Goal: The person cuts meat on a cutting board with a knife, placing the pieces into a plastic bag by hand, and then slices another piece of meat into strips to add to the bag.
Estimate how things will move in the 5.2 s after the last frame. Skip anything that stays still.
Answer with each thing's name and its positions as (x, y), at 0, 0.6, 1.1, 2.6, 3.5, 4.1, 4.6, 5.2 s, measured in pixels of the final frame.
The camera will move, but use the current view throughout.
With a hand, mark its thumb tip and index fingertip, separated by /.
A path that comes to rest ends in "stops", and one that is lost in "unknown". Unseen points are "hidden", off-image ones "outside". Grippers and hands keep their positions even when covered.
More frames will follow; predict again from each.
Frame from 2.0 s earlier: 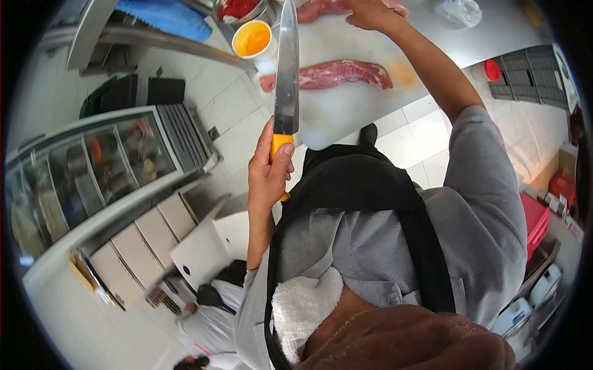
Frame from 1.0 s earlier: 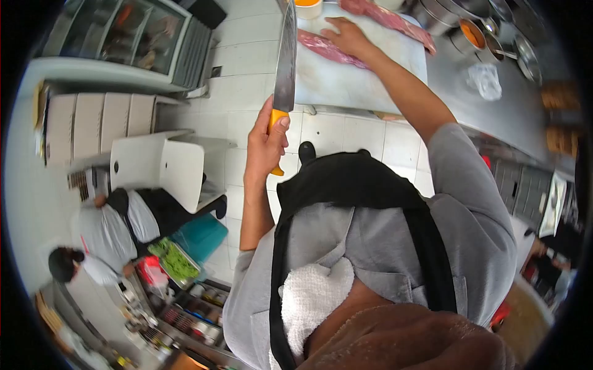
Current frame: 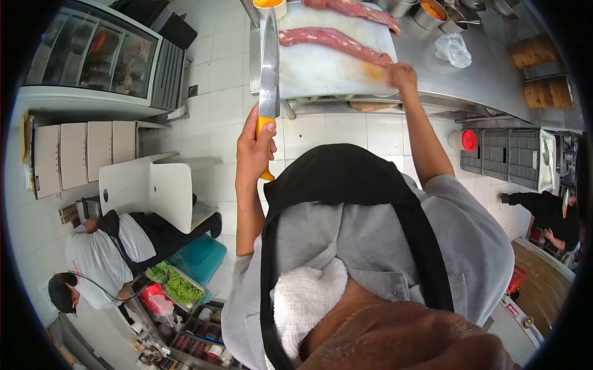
yellow-handled chef's knife: (269, 91) (266, 98) (296, 95) (364, 102) (343, 84) (356, 87) (331, 121) (338, 69)
raw tenderloin with white fat streaks: (334, 39) (308, 18) (327, 44) hidden (324, 44) (336, 50) (328, 43) (323, 42)
left hand: (272, 124)/(261, 104) (274, 134)/(260, 115) (296, 122)/(292, 104) (364, 115)/(353, 99) (344, 99)/(332, 82) (358, 96)/(347, 83) (332, 148)/(322, 129) (343, 81)/(330, 67)
right hand: (389, 58)/(389, 58) (309, 25)/(311, 11) (368, 74)/(372, 57) unknown

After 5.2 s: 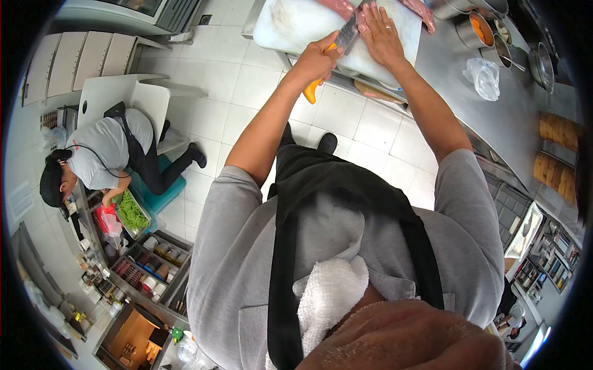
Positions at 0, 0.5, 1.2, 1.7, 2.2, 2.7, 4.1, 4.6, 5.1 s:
yellow-handled chef's knife: (343, 39) (351, 59) (288, 69) (337, 37) (355, 30) (360, 29) (347, 27) (364, 39) (370, 39)
cut portion of raw meat: hidden hidden (376, 38) (389, 46) (389, 46) (389, 46) (375, 48) (372, 53) (375, 53)
left hand: (342, 53)/(336, 34) (349, 77)/(342, 57) (271, 98)/(271, 74) (309, 54)/(315, 35) (333, 47)/(337, 27) (338, 46)/(341, 26) (315, 43)/(330, 24) (321, 59)/(338, 44) (333, 55)/(352, 38)
right hand: (358, 27)/(365, 5) (360, 27)/(369, 8) (369, 38)/(373, 25) (421, 48)/(432, 51) (462, 76)/(467, 68) (468, 86)/(469, 86) (382, 48)/(394, 41) (378, 52)/(388, 42) (380, 53)/(392, 44)

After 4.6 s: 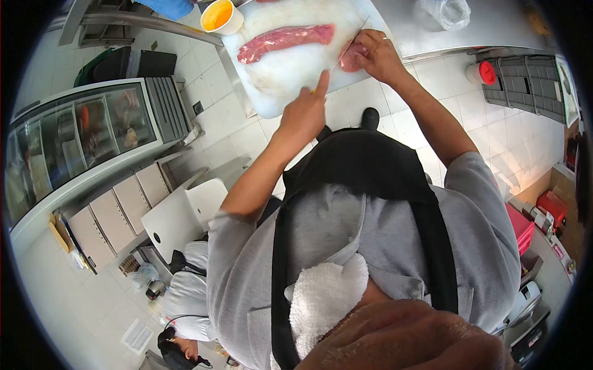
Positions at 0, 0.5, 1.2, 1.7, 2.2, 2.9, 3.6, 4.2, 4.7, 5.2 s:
yellow-handled chef's knife: (339, 57) (344, 54) (351, 37) (351, 34) (359, 25) (360, 36) (362, 43) (369, 43) (357, 27) (352, 37)
clear plastic bag: (447, 12) (447, 12) (447, 12) (447, 12) (447, 12) (447, 12) (447, 12) (447, 12) (447, 12) (419, 9)
cut portion of raw meat: (353, 57) (355, 56) (358, 54) (359, 53) (362, 52) (360, 42) (354, 37) (354, 36) (359, 39) (359, 39)
left hand: (324, 103)/(324, 78) (329, 93)/(330, 64) (346, 53)/(345, 27) (348, 52)/(346, 25) (352, 49)/(350, 23) (349, 63)/(345, 33) (351, 74)/(347, 43) (354, 78)/(350, 48) (352, 55)/(343, 28) (348, 66)/(336, 38)
right hand: (356, 54)/(356, 39) (358, 53)/(361, 37) (361, 55)/(363, 38) (361, 56)/(364, 43) (361, 55)/(365, 43) (366, 53)/(370, 43) (370, 52)/(373, 44) (374, 52)/(375, 49) (436, 32)/(443, 20) (403, 17)/(400, 2)

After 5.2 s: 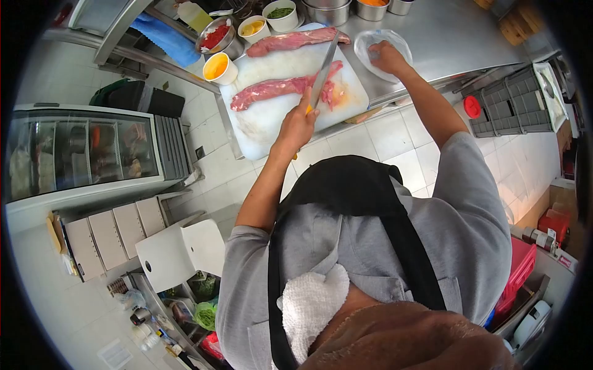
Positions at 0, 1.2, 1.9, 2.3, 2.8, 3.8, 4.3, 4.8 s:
yellow-handled chef's knife: (320, 85) (268, 124) (249, 132) (248, 129) (254, 124) (251, 141) (277, 139) (287, 129)
clear plastic bag: (383, 52) (372, 57) (372, 57) (372, 57) (375, 57) (372, 61) stops
cut portion of raw meat: (329, 85) (323, 83) (313, 95) (337, 79) (382, 64) hidden hidden hidden
left hand: (317, 112)/(307, 87) (258, 148)/(246, 133) (243, 169)/(229, 167) (242, 170)/(229, 169) (246, 166)/(233, 166) (250, 162)/(252, 155) (277, 161)/(271, 145) (288, 150)/(283, 135)
right hand: (371, 62)/(369, 48) (320, 118)/(308, 78) (307, 106)/(308, 89) (324, 73)/(323, 74) (371, 43)/(376, 53) (306, 110)/(300, 86) (298, 91)/(294, 71) (297, 95)/(291, 75)

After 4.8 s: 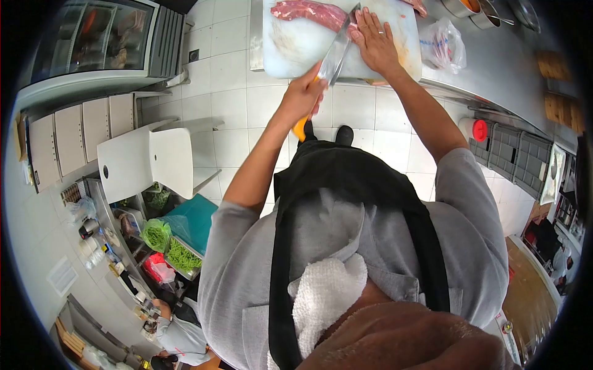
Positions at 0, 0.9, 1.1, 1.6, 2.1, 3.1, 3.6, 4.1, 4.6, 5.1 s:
yellow-handled chef's knife: (333, 59) (307, 80) (318, 66) (335, 48) (303, 97) (332, 73) (295, 71) (303, 36) (315, 30) (359, 40)
cut portion of raw meat: hidden hidden hidden hidden hidden hidden (352, 28) (364, 34) (365, 49) (364, 49)
left hand: (326, 82)/(323, 64) (301, 108)/(296, 87) (311, 93)/(305, 74) (335, 62)/(326, 45) (293, 130)/(294, 109) (329, 94)/(322, 75) (287, 104)/(282, 83) (292, 62)/(291, 45) (295, 56)/(296, 32) (325, 73)/(337, 51)
right hand: (355, 33)/(358, 11) (351, 24)/(357, 2) (345, 29)/(347, 6) unknown

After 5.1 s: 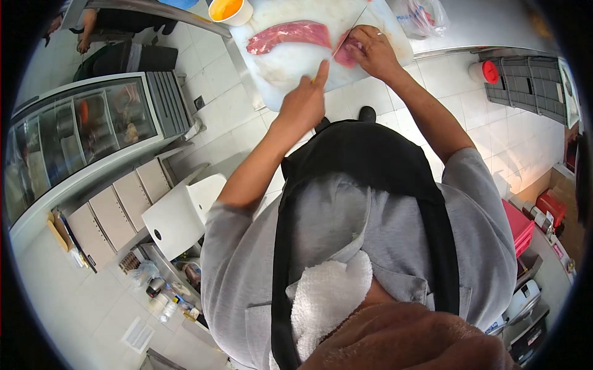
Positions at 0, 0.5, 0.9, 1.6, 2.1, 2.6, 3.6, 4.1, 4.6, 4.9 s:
yellow-handled chef's knife: (339, 46) (342, 43) (340, 46) (352, 28) (355, 28) (358, 27) (361, 29) (360, 29) (361, 24) (352, 39)
cut portion of raw meat: (348, 51) (349, 52) (349, 51) (355, 49) (357, 47) (358, 41) (358, 33) (352, 30) (344, 20) (339, 24)
left hand: (322, 92)/(324, 65) (331, 85)/(331, 57) (325, 86)/(327, 54) (348, 53)/(345, 23) (350, 51)/(348, 23) (345, 59)/(346, 27) (352, 50)/(353, 20) (355, 52)/(348, 24) (351, 54)/(346, 24) (326, 64)/(315, 46)
right hand: (351, 47)/(350, 35) (352, 49)/(352, 36) (352, 48)/(353, 36) (352, 50)/(354, 38) (352, 51)/(355, 37) (355, 55)/(358, 43) (367, 52)/(365, 42) (370, 48)/(369, 45) (372, 52)/(369, 44) (336, 74)/(323, 36)

